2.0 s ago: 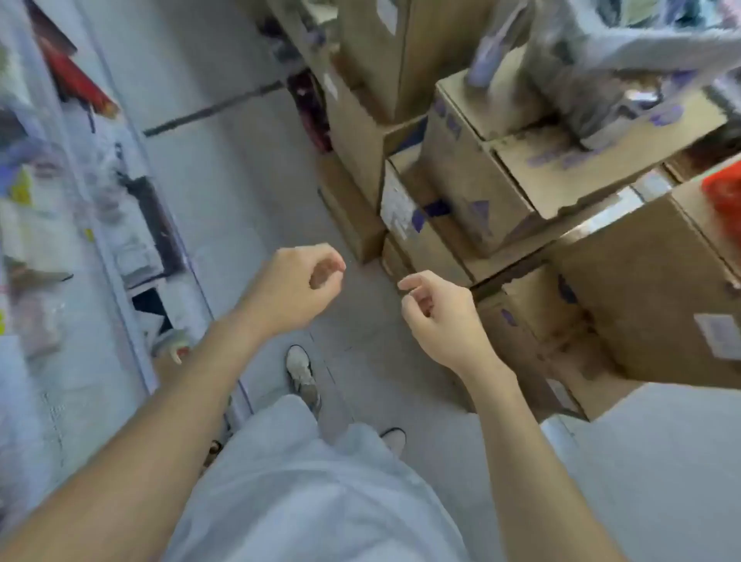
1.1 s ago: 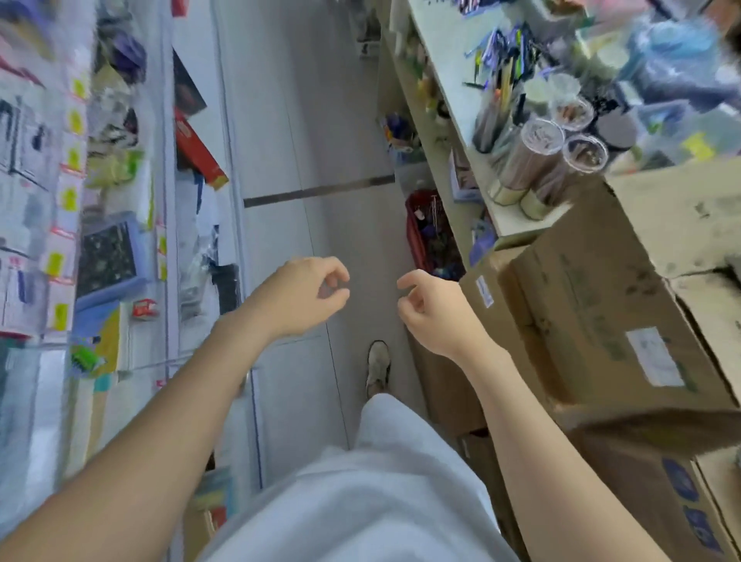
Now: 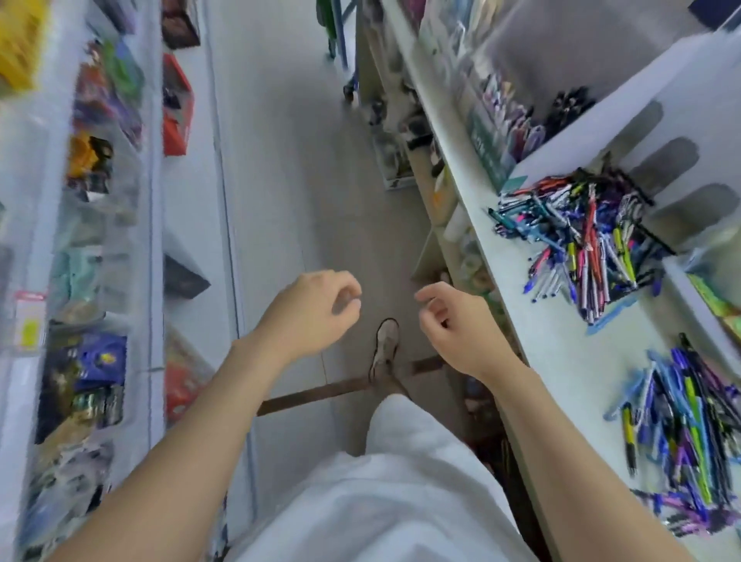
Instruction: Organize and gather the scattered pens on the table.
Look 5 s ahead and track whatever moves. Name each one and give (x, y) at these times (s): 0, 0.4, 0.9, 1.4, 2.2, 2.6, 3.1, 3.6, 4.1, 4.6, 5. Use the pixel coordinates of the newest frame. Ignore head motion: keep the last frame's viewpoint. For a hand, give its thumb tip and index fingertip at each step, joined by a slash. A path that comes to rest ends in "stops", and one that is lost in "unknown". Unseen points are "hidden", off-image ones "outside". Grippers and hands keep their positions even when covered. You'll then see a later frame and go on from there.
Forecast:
small pile of blue, purple and black pens: (685, 435) (685, 435) (685, 435) (685, 435) (685, 435) (685, 435) (673, 415) (669, 401) (668, 397) (667, 396) (652, 389)
yellow and black pen: (629, 438) (629, 438) (629, 438) (629, 438) (629, 438) (629, 438) (629, 438) (629, 432) (652, 437) stops
purple and black pen: hidden hidden hidden hidden outside outside outside (711, 466) hidden hidden hidden
left hand: (358, 301)/(359, 299) (394, 86)/(392, 93) (453, 47)/(456, 47) (512, 114)/(511, 117) (597, 322)/(612, 321) (632, 364)/(644, 362) (627, 407)/(619, 377) (650, 429)/(626, 367) (625, 392)/(620, 351) (642, 379)/(620, 338) (649, 385)/(621, 332)
right hand: (425, 309)/(417, 299) (431, 123)/(423, 120) (459, 65)/(460, 65) (519, 145)/(515, 141) (630, 378)/(628, 372) (671, 465)/(692, 470) (658, 486)/(710, 511) (603, 445)/(660, 467) (645, 484)/(668, 478) (713, 443)/outside (709, 403)/(720, 405)

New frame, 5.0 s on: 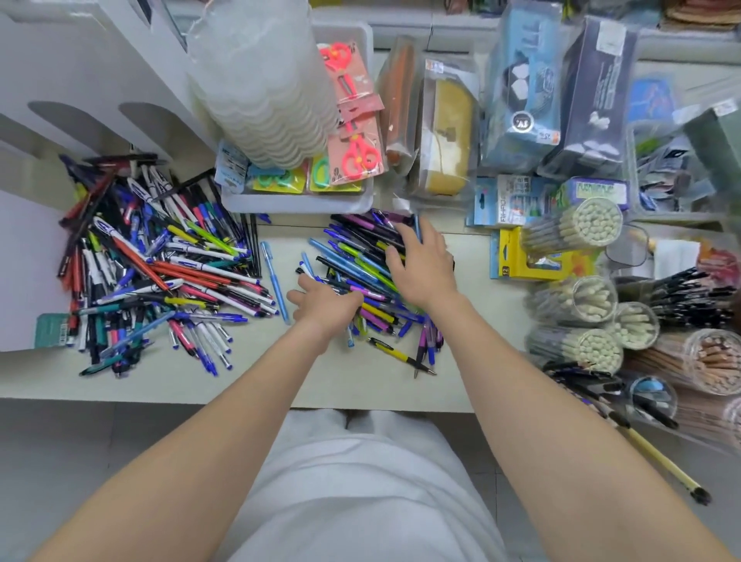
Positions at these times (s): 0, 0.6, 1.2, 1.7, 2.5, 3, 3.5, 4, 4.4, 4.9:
small pile of blue, purple and black pens: (370, 276) (369, 283) (378, 280) (366, 286) (374, 278) (365, 285) (364, 287) (365, 282) (365, 284) (351, 286)
yellow and black pen: (401, 356) (401, 356) (392, 362) (393, 390) hidden hidden hidden hidden hidden hidden
purple and black pen: hidden (453, 275) (452, 283) (441, 267) (402, 250) (402, 250) (402, 250) (420, 250) (411, 271) hidden
left hand: (360, 295)/(305, 274) (345, 302)/(305, 287) (377, 294)/(296, 278) (305, 287)/(268, 262) (217, 266)/(205, 231) (303, 287)/(307, 275) (323, 294)/(302, 288) (323, 288)/(307, 294) (322, 274)/(295, 269) (235, 228)/(223, 218)
right hand: (393, 248)/(402, 227) (396, 264)/(382, 233) (427, 345)/(445, 313) (403, 320)/(432, 280) (290, 278)/(289, 254) (402, 362)/(425, 337) (415, 340)/(419, 347) (426, 277)/(433, 253) (415, 302)/(416, 269) (372, 290)/(374, 252)

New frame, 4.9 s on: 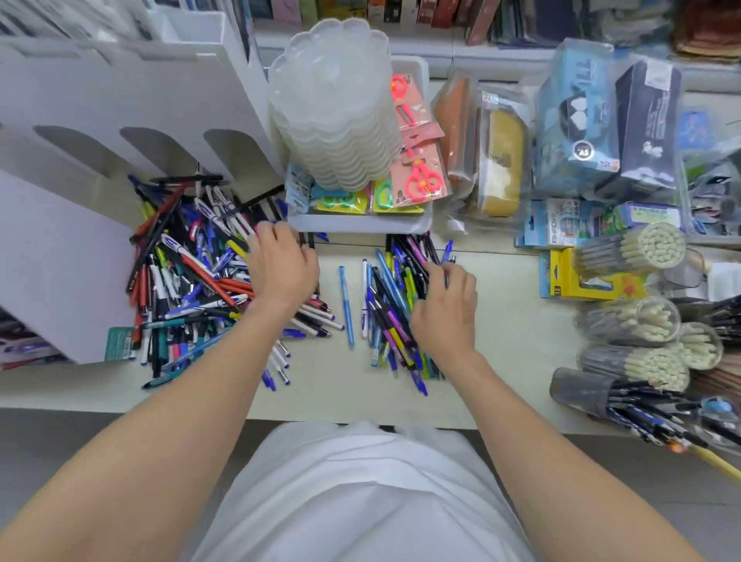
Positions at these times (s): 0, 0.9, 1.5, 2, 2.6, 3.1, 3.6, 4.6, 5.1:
left hand: (301, 247)/(288, 237) (266, 259)/(294, 242) (279, 229)/(292, 189) (267, 261)/(282, 240) (274, 280)/(298, 266) (257, 308)/(237, 273) (254, 304)/(271, 273) (310, 291)/(298, 286) (289, 243)/(279, 231)
right hand: (431, 308)/(431, 271) (298, 294)/(314, 261) (311, 278)/(319, 251) (309, 281)/(315, 257) (264, 324)/(304, 261) (277, 312)/(296, 260) (320, 310)/(334, 292) (413, 301)/(419, 266) (416, 302)/(433, 270)

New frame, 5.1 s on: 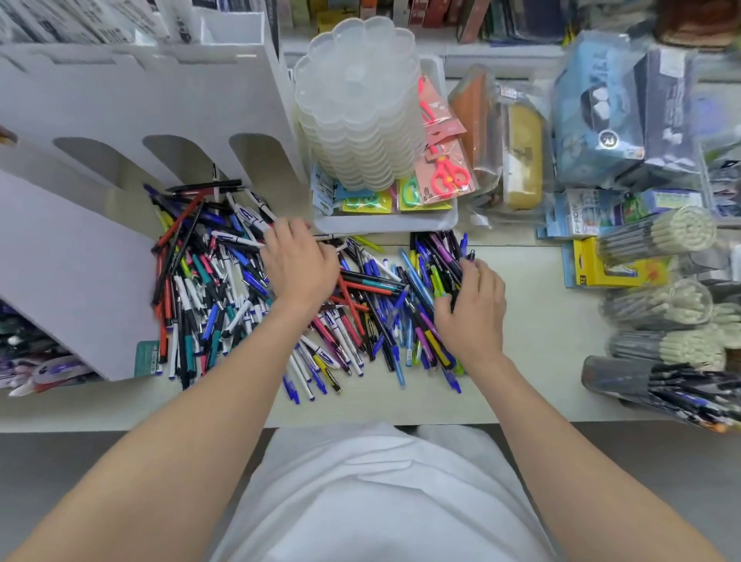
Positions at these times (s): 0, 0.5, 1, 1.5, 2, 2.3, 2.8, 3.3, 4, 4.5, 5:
small pile of blue, purple and black pens: (438, 301) (445, 290) (445, 290) (445, 290) (437, 293) (429, 299) (408, 301) (410, 306) (413, 308) (407, 308) (406, 310)
large pile of red, white and black pens: (255, 290) (256, 286) (252, 289) (249, 294) (245, 294) (243, 296) (237, 299) (234, 297) (234, 297) (228, 283) (229, 293)
white pen with blue grip: hidden hidden hidden hidden hidden hidden hidden hidden (507, 342) (515, 351) (524, 361)
left hand: (319, 246)/(307, 234) (323, 245)/(320, 223) (308, 277)/(324, 256) (286, 283)/(283, 259) (320, 327)/(339, 281) (326, 329)/(330, 284) (358, 309)/(310, 287) (353, 302)/(321, 283) (332, 290)/(311, 255) (303, 288)/(318, 251) (308, 284)/(309, 272)
right hand: (449, 299)/(464, 266) (371, 288)/(371, 271) (351, 284)/(353, 248) (372, 276)/(365, 267) (408, 283)/(415, 305) (435, 296)/(433, 281) (446, 314)/(461, 299) (458, 309)/(460, 294) (485, 278)/(483, 271) (451, 261)/(444, 255) (453, 252)/(444, 234)

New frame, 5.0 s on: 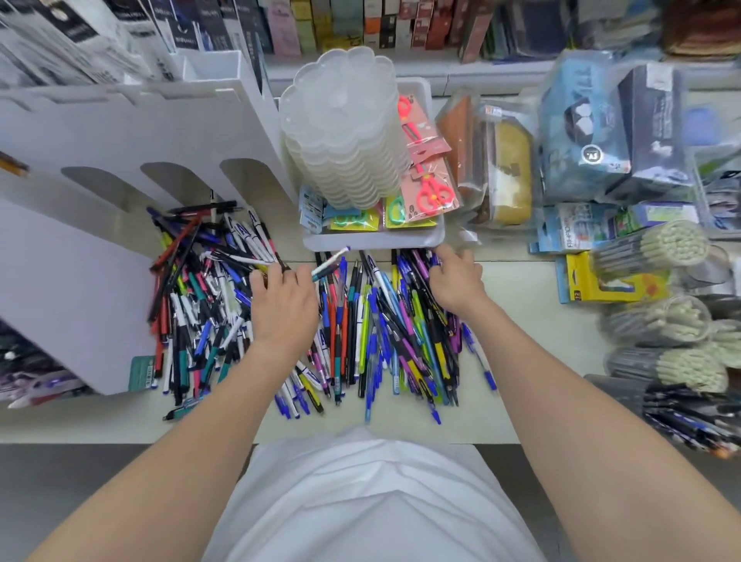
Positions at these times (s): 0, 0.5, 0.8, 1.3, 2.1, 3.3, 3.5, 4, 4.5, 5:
small pile of blue, purple and black pens: (396, 327) (403, 326) (403, 326) (414, 320) (413, 325) (417, 327) (419, 326) (418, 326) (420, 328) (422, 333)
white pen with blue grip: (479, 357) (479, 357) (479, 357) (520, 330) hidden hidden hidden hidden hidden hidden
left hand: (294, 301)/(296, 289) (333, 325)/(314, 318) (342, 315)/(322, 309) (428, 333)/(388, 297) (412, 331)/(399, 306) (402, 317)/(401, 305) (407, 309)/(400, 304) (429, 337)/(400, 308) (425, 323)/(422, 287) (449, 293)/(439, 257)
right hand: (441, 268)/(433, 250) (455, 277)/(445, 277) (497, 298)/(496, 281) (500, 337)/(511, 314) (479, 353)/(484, 312) (484, 312)/(497, 293) (470, 321)/(471, 296) (479, 363)/(496, 373) (469, 295)/(466, 312) (467, 291)/(450, 266)

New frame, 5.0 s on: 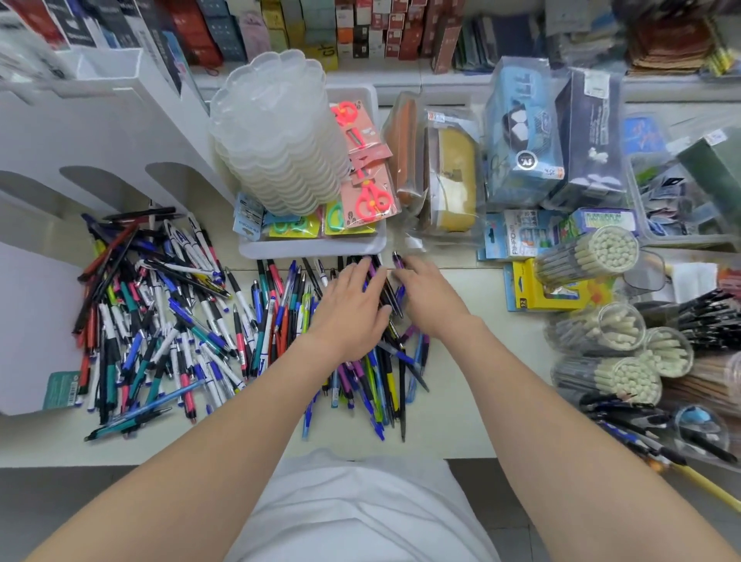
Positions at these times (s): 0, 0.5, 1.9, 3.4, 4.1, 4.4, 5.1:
left hand: (389, 300)/(381, 263) (397, 297)/(388, 258) (360, 301)/(349, 284) (362, 355)/(362, 317) (379, 460)/(381, 352) (388, 446)/(379, 350) (380, 433)/(355, 337)
right hand: (413, 299)/(398, 273) (468, 326)/(479, 316) (416, 316)/(413, 307) (397, 324)/(403, 314) (403, 410)/(408, 398) (375, 453)/(409, 412) (382, 378)/(391, 351)

